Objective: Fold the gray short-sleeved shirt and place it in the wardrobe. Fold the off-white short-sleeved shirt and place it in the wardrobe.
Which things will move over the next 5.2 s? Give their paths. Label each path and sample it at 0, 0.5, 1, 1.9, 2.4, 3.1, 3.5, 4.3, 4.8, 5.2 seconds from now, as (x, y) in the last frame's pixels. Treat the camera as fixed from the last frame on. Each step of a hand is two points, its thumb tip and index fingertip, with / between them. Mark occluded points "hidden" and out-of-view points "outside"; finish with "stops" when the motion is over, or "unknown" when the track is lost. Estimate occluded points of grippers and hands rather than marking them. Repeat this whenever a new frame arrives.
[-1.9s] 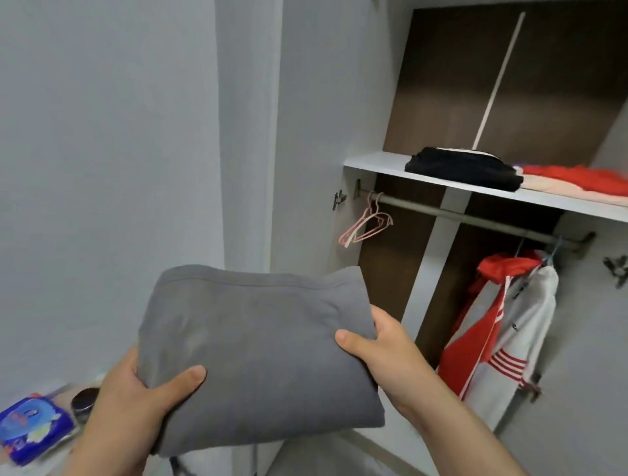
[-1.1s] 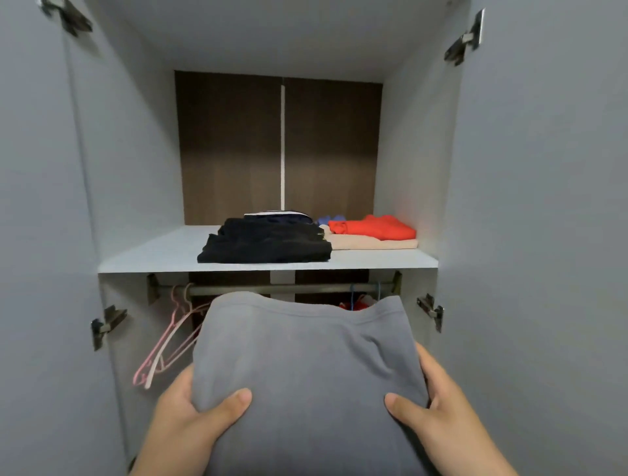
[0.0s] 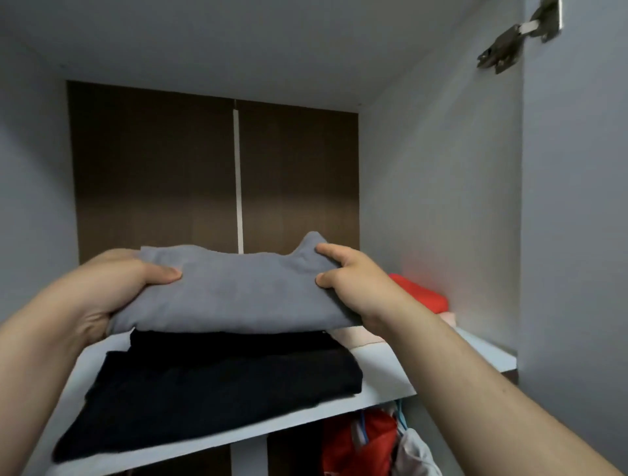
folded gray shirt: (240, 292) (242, 327) (247, 328) (234, 310) hidden hidden hidden hidden hidden hidden
left hand: (178, 270)/(173, 270) (184, 332)/(185, 322) (239, 339)/(227, 312) (261, 351)/(267, 306) unknown
right hand: (320, 281)/(313, 243) (320, 322)/(303, 315) (268, 322)/(278, 304) (370, 356)/(359, 328) unknown

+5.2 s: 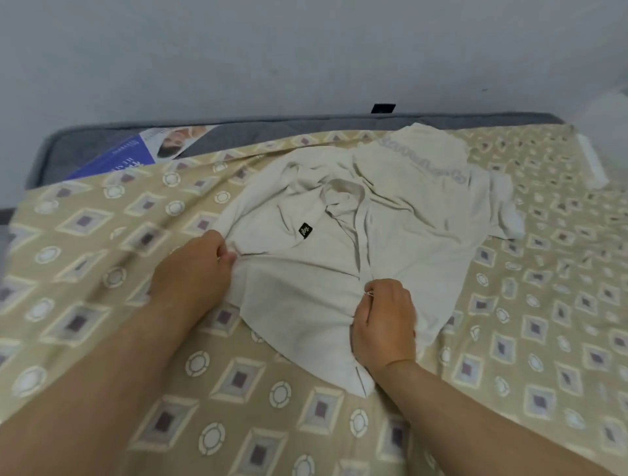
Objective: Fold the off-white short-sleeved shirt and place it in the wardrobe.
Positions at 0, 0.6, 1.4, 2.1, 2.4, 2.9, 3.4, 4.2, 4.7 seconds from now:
off-white short-sleeved shirt: (358, 240) (345, 423) outside outside outside hidden hidden hidden hidden
left hand: (228, 247)/(218, 259) outside unknown
right hand: (372, 297)/(365, 294) outside outside (342, 348)/(364, 287) (364, 402)/(358, 400) unknown

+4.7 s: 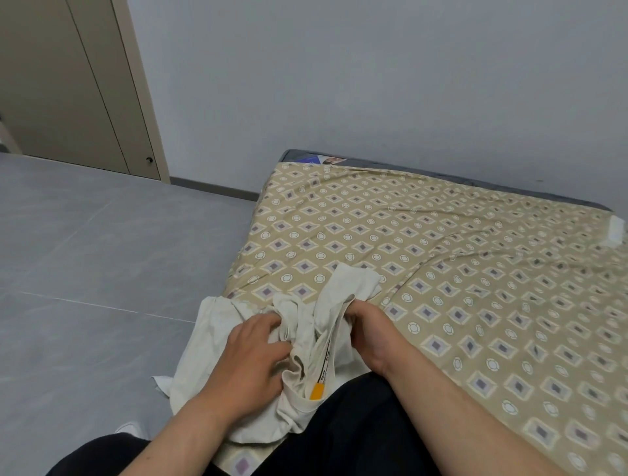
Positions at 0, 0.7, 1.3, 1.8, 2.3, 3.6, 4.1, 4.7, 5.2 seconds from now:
off-white short-sleeved shirt: (289, 363) (280, 349) (303, 240) (479, 74) (572, 25) (507, 57) (501, 70) hidden outside
left hand: (288, 373)/(294, 354) (239, 292)/(226, 302) outside/(102, 26) unknown
right hand: (339, 319)/(326, 311) (347, 282)/(348, 301) (491, 41)/(500, 82) unknown

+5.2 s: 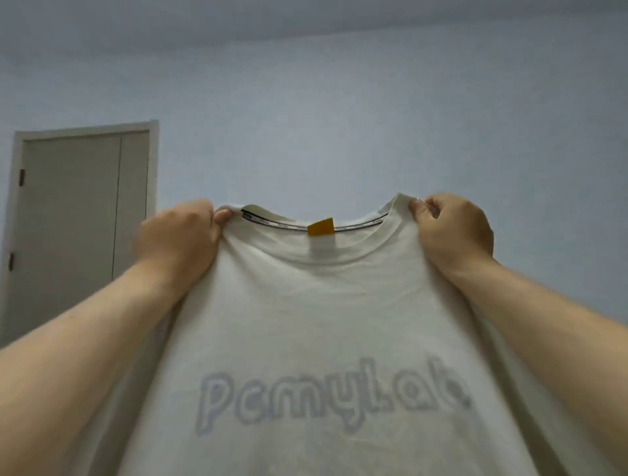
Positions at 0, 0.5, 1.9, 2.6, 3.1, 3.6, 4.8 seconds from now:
off-white short-sleeved shirt: (324, 402) outside outside outside outside outside outside
left hand: (229, 204)/(207, 227) outside outside outside outside outside outside
right hand: (417, 200)/(431, 225) outside outside outside outside outside outside

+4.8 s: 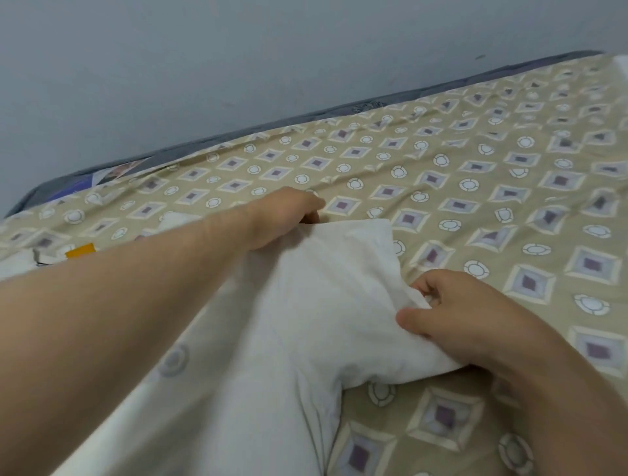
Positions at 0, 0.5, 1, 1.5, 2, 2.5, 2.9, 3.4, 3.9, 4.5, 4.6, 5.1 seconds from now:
off-white short-sleeved shirt: (216, 402) (236, 406) (130, 387) (157, 323) (254, 413) (148, 404) (101, 401) (82, 427) outside (4, 470) (15, 469) outside
left hand: (325, 203)/(321, 223) (340, 203)/(337, 195) (371, 345)/(326, 247) (382, 224)/(379, 216) (370, 206)/(378, 188) (388, 441)/(347, 300) (331, 293)/(311, 238) (286, 337)/(262, 269) (164, 396)/(116, 341) (84, 408)/(84, 353) (77, 410)/(84, 353) outside
right hand: (394, 309)/(410, 309) (417, 280)/(423, 277) (435, 295)/(414, 284) (414, 294)/(394, 236) (436, 284)/(436, 229) (410, 288)/(406, 228) (401, 287)/(406, 212) (388, 278)/(403, 219) (389, 289)/(386, 228) (164, 325)/(184, 268) (174, 355)/(194, 304) (173, 367)/(192, 313)

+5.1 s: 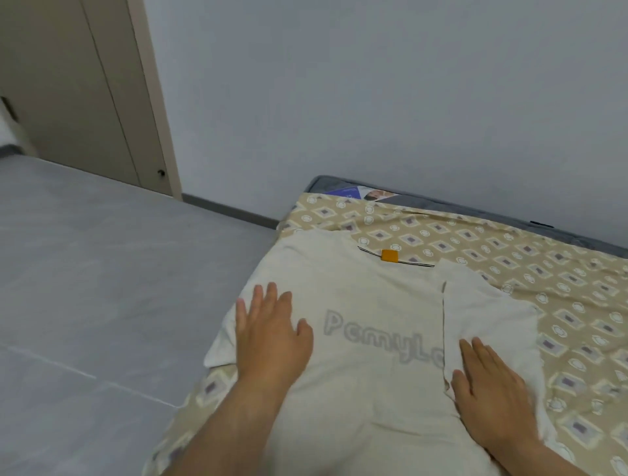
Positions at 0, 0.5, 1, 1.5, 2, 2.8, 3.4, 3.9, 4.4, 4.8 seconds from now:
off-white short-sleeved shirt: (368, 383) (371, 377) (350, 377) (352, 365) (346, 367) (349, 370) (346, 374) (351, 375) (348, 374) (355, 355)
left hand: (300, 317)/(287, 290) (240, 324)/(245, 331) (220, 262)/(212, 268) (251, 298)/(252, 309) (246, 236)/(243, 237) (220, 317)/(224, 316) (173, 295)/(172, 285) (239, 307)/(251, 305) (210, 302)/(239, 310) (178, 281)/(221, 272)
right hand: (461, 365)/(468, 337) (270, 326)/(287, 291) (269, 324)/(289, 293) (270, 325)/(289, 293) (268, 325)/(288, 293) (273, 324)/(291, 297) (272, 323)/(292, 297) (271, 325)/(291, 299) (265, 323)/(289, 297) (253, 282)/(258, 292)

